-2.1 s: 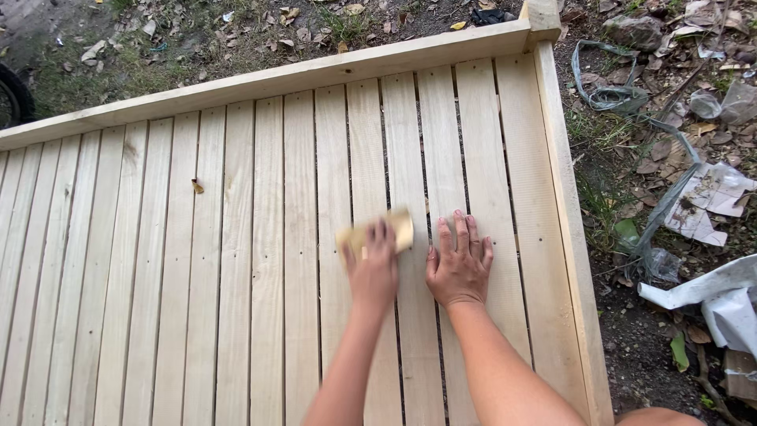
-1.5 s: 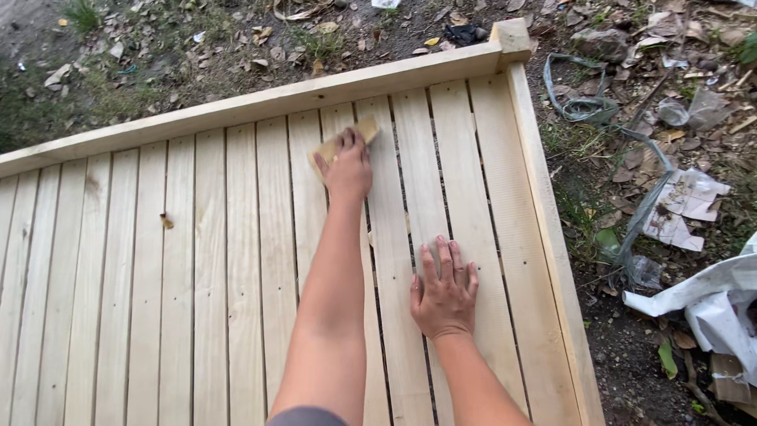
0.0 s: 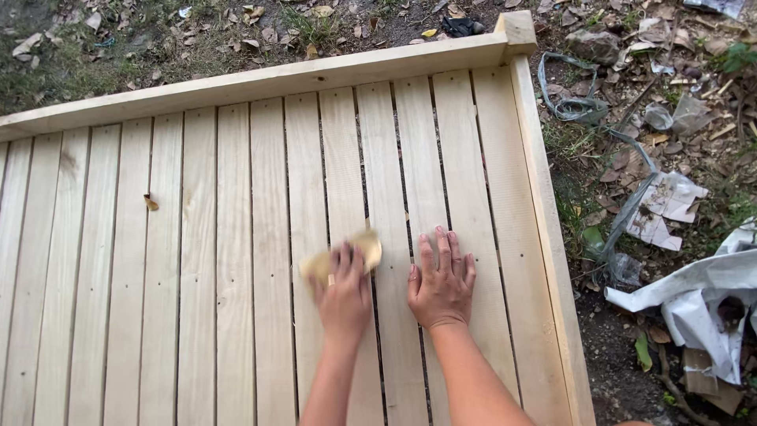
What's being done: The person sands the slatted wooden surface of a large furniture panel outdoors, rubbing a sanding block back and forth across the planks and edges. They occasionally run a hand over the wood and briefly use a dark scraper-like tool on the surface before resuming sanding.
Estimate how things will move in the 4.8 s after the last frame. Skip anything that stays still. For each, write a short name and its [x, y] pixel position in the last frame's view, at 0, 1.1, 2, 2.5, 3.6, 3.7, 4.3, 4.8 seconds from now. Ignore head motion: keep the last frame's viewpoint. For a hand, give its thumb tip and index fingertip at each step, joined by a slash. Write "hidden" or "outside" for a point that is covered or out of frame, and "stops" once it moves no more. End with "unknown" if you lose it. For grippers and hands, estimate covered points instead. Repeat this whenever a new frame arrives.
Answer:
tan folded sandpaper: [342, 259] [342, 166] [338, 178] [359, 347] [348, 217] [340, 164] [352, 391] [332, 256]
left hand: [362, 274]/[357, 247] [363, 171]/[358, 149] [364, 180]/[353, 154] [379, 362]/[374, 324] [372, 223]/[363, 196] [364, 164]/[355, 140] [376, 405]/[367, 368] [357, 266]/[348, 237]
right hand: [415, 269]/[424, 237] [401, 265]/[413, 224] [407, 262]/[411, 225] [408, 261]/[411, 225] [407, 261]/[410, 225] [408, 260]/[410, 225] [408, 261]/[411, 225] [413, 278]/[420, 243]

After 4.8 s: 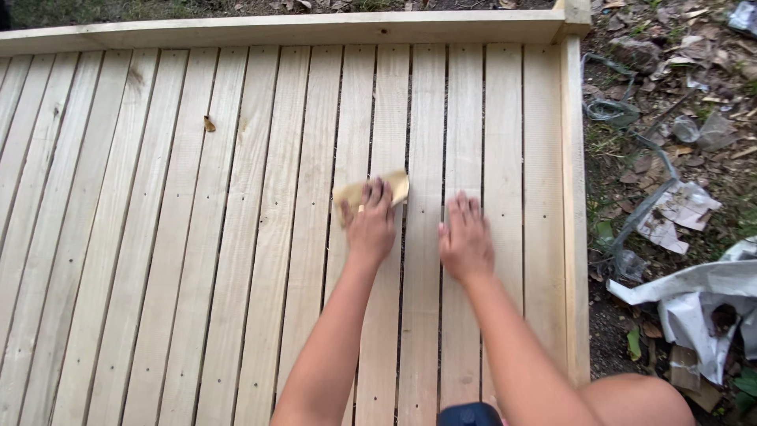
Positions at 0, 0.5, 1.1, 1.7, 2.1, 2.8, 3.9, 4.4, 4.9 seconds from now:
tan folded sandpaper: [370, 194] [373, 319] [372, 371] [368, 365] [366, 308] [364, 330] [392, 270] [410, 267] [408, 361]
left hand: [392, 205]/[387, 179] [389, 337]/[392, 305] [388, 390]/[390, 359] [383, 382]/[387, 351] [384, 322]/[382, 290] [386, 348]/[386, 317] [417, 288]/[415, 260] [423, 291]/[430, 265] [418, 383]/[427, 352]
right hand: [442, 223]/[453, 194] [438, 283]/[445, 253] [460, 313]/[477, 282] [446, 319]/[465, 283] [462, 324]/[481, 288] [463, 331]/[485, 298] [485, 339]/[487, 304] [489, 332]/[486, 297] [495, 321]/[503, 285]

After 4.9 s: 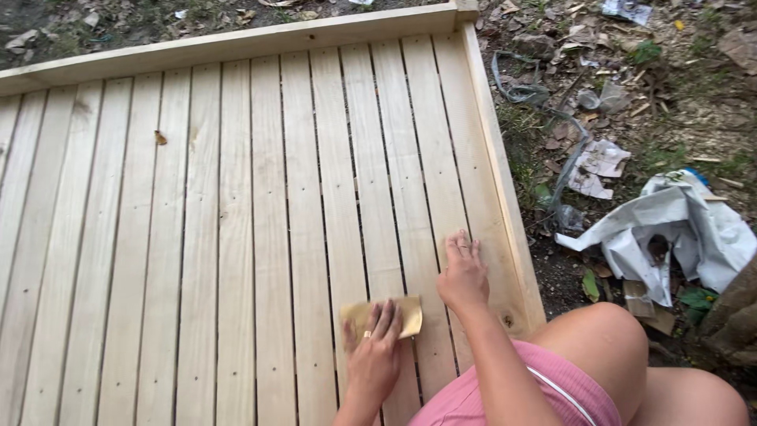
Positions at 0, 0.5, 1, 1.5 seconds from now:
tan folded sandpaper: [381, 321] [381, 285] [371, 222] [381, 312]
left hand: [393, 339]/[396, 308] [395, 297]/[395, 269] [391, 229]/[387, 209] [400, 330]/[398, 302]
right hand: [453, 269]/[454, 237] [456, 268]/[454, 236] [452, 266]/[451, 236] [433, 264]/[435, 233]

